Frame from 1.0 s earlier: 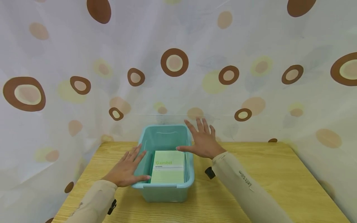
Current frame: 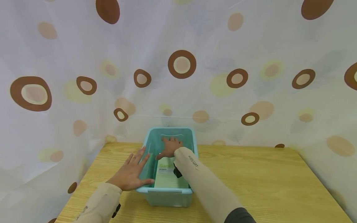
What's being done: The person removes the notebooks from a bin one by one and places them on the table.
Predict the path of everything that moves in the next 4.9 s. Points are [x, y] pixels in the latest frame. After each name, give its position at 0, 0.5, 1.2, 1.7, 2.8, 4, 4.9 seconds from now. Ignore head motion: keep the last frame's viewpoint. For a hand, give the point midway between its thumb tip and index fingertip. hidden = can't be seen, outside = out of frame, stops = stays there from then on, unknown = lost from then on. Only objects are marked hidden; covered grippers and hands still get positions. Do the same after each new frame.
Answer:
light green notebook: [169, 173] [169, 173] [167, 172] [167, 172] [169, 170] [173, 160] [201, 134]
right hand: [164, 146] [166, 156] [166, 159] [165, 159] [161, 152] [160, 132] [188, 100]

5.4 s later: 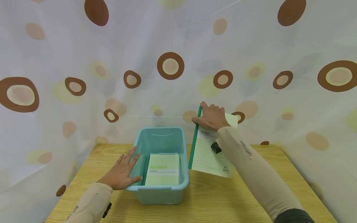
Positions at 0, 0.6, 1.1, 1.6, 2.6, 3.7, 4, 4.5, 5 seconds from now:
light green notebook: [215, 143] [219, 159] [212, 165] [210, 167] stops
right hand: [202, 115] [204, 133] [198, 142] [196, 145] [194, 148] [191, 125] [179, 125] [162, 133] [158, 140]

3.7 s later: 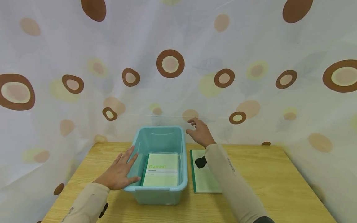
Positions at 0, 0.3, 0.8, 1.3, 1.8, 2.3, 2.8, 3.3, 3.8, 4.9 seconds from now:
right hand: [190, 125] [179, 125] [162, 133] [157, 140] [156, 148] [156, 160] [156, 160] [154, 152] [151, 151] [151, 145]

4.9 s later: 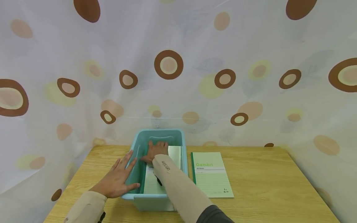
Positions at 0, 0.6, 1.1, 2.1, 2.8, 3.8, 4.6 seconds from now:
light green notebook: [161, 172] [160, 162] [163, 147] [236, 146] [251, 163] [255, 172] [252, 174]
right hand: [151, 148] [148, 135] [151, 116] [220, 115] [235, 133] [235, 146] [232, 149]

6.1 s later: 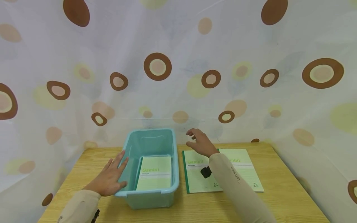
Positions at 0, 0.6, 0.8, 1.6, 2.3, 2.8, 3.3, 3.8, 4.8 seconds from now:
right hand: [190, 137] [163, 136] [158, 138] [144, 150] [149, 162] [151, 159] [147, 155] [144, 156] [142, 154]

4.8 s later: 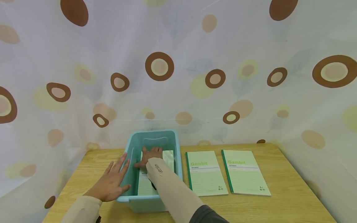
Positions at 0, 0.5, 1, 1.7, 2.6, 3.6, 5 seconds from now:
light green notebook: [155, 175] [153, 171] [155, 164] [166, 143] [213, 179] [213, 205] [212, 212]
right hand: [145, 155] [141, 152] [143, 136] [157, 111] [198, 144] [195, 175] [194, 181]

